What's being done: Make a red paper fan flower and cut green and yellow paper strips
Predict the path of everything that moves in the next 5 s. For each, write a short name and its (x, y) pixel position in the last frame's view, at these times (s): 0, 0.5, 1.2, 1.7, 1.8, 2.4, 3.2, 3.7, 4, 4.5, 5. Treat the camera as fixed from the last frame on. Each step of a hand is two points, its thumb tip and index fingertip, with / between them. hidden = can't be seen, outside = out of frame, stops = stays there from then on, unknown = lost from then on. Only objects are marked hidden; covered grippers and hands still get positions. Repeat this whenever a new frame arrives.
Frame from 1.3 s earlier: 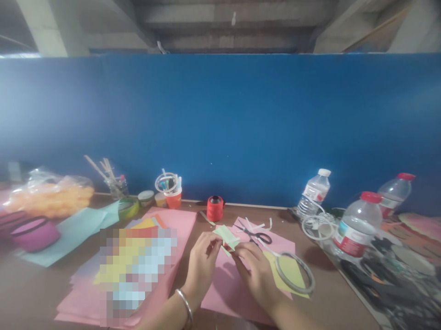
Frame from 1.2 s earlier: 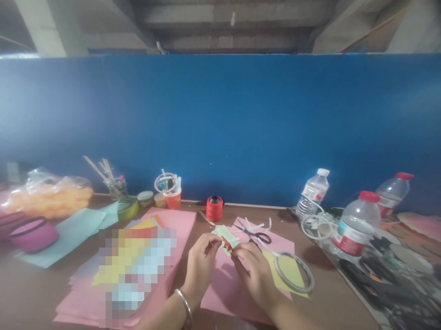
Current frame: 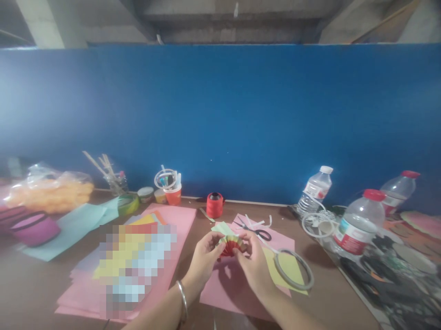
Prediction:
left hand: (226, 241)/(226, 240) (228, 245)/(229, 242) (233, 254)/(237, 252) (223, 240)/(224, 235) (223, 239)/(223, 234) (225, 243)/(226, 235) (227, 245)/(230, 241) (225, 246)/(228, 241) (228, 253)/(233, 250) (228, 255)/(233, 241) (228, 253)/(230, 236)
right hand: (237, 248)/(237, 239) (238, 246)/(234, 244) (238, 244)/(237, 249) (242, 238)/(239, 231) (238, 240)/(233, 236) (235, 243)/(234, 245) (239, 244)/(235, 247) (239, 250)/(236, 256) (240, 249)/(235, 254) (241, 246)/(235, 247) (243, 244)/(237, 244)

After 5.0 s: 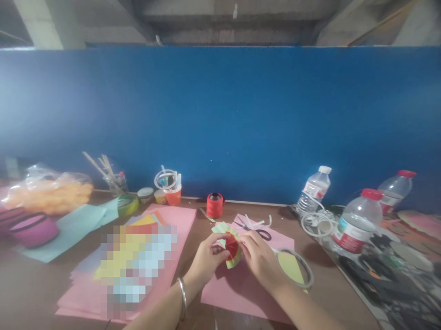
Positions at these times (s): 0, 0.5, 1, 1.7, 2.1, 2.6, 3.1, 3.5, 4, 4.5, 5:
red and yellow-green pleated paper fan: (232, 247) (245, 226) (250, 223) stops
light green paper sheet: (221, 228) (221, 228) (224, 237) (223, 243) (226, 246) (229, 254) (230, 256) (230, 261) (227, 249) (231, 255) (229, 245)
thin pale paper strip: hidden hidden (218, 230) (205, 231) stops
left hand: (229, 253)/(230, 236) (219, 242)/(215, 226) (222, 261)/(226, 241) (216, 254)/(210, 235) (217, 249)/(224, 250) (220, 242)/(221, 241) (218, 247)/(222, 247) (225, 251)/(225, 246) (219, 241)/(217, 238) (226, 255)/(230, 253) (220, 242)/(218, 241)
right hand: (244, 244)/(238, 244) (250, 228)/(248, 228) (258, 227)/(259, 216) (239, 256)/(239, 264) (240, 253)/(235, 252) (242, 241)/(238, 241) (241, 248)/(235, 250) (236, 253)/(232, 253) (254, 237)/(253, 243) (240, 255)/(233, 251) (254, 239)/(248, 232)

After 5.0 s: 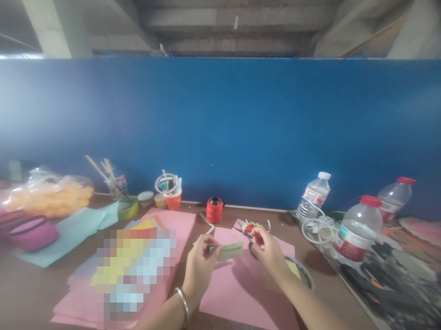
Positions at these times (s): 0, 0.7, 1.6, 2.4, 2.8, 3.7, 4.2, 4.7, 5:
light green paper sheet: (229, 251) (226, 264) (233, 267) (232, 264) (230, 260) (228, 256) (229, 266) (243, 252) (231, 263)
left hand: (220, 248)/(217, 247) (221, 259)/(225, 263) (225, 254)/(228, 255) (221, 249)/(224, 256) (222, 249)/(224, 252) (221, 247)/(222, 250) (219, 260)/(225, 262) (210, 251)/(215, 250) (224, 255)/(229, 255)
right hand: (253, 245)/(248, 238) (233, 260)/(232, 267) (242, 254)/(239, 261) (248, 254)/(246, 257) (240, 249)/(236, 243) (250, 239)/(246, 237) (236, 259)/(231, 264) (249, 245)/(248, 249) (242, 254)/(237, 252)

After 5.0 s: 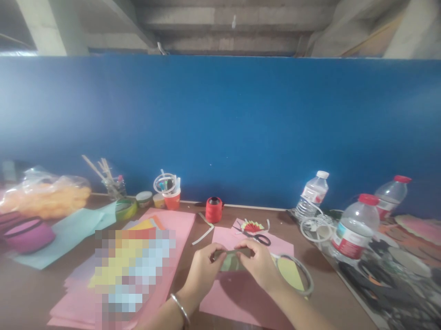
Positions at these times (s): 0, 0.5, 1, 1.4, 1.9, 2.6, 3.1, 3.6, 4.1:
light green paper sheet: (231, 262) (229, 263) (230, 261) (226, 252) (223, 257) (231, 281) (232, 287) (237, 295) (240, 297)
left hand: (224, 255)/(229, 255) (222, 254)/(226, 257) (220, 253)/(225, 254) (217, 246)/(218, 247) (224, 253)/(221, 243) (230, 259)/(231, 249) (225, 263)/(231, 264) (230, 288)/(239, 273) (234, 295)/(240, 268)
right hand: (242, 253)/(237, 252) (247, 256)/(240, 249) (247, 250)/(241, 241) (251, 243)/(246, 238) (235, 257)/(229, 255) (240, 256)/(239, 261) (245, 263)/(248, 274) (247, 272)/(243, 276) (247, 275)/(245, 283)

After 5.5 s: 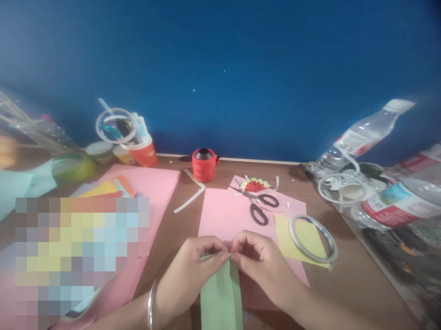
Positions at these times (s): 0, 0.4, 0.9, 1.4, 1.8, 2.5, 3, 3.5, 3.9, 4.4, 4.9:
light green paper sheet: (221, 293) (220, 297) (220, 298) (220, 295) (217, 282) (221, 282) (222, 282) (224, 283) (224, 282) (222, 275) (226, 274)
left hand: (227, 252)/(229, 265) (225, 256)/(227, 270) (226, 256)/(226, 270) (226, 250)/(228, 265) (214, 247)/(219, 237) (204, 276)/(226, 252) (212, 281)/(226, 255) (219, 282)/(225, 255) (220, 283)/(225, 256) (212, 277)/(227, 250) (211, 275)/(226, 249)
right hand: (231, 255)/(236, 258) (233, 260)/(238, 263) (230, 258)/(238, 263) (232, 256)/(236, 260) (238, 253)/(225, 251) (240, 266)/(226, 257) (238, 270)/(227, 258) (239, 269)/(226, 257) (238, 269)/(225, 257) (238, 265)/(224, 257) (236, 263)/(224, 262)

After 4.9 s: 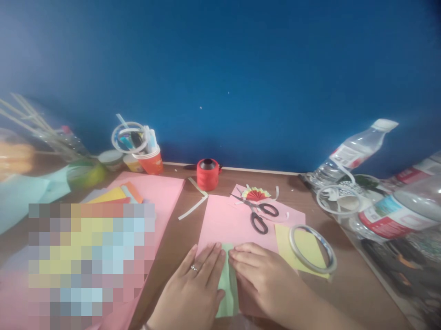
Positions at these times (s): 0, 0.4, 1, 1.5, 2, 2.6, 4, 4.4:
light green paper sheet: (228, 280) (229, 280) (229, 280) (226, 274) (226, 275) (224, 270) (225, 268) (222, 255)
left hand: (214, 282)/(228, 256) (218, 282)/(228, 255) (225, 285)/(227, 256) (211, 279)/(229, 252) (211, 280)/(228, 252) (211, 275)/(229, 248) (208, 281)/(228, 251) (209, 266)/(226, 239)

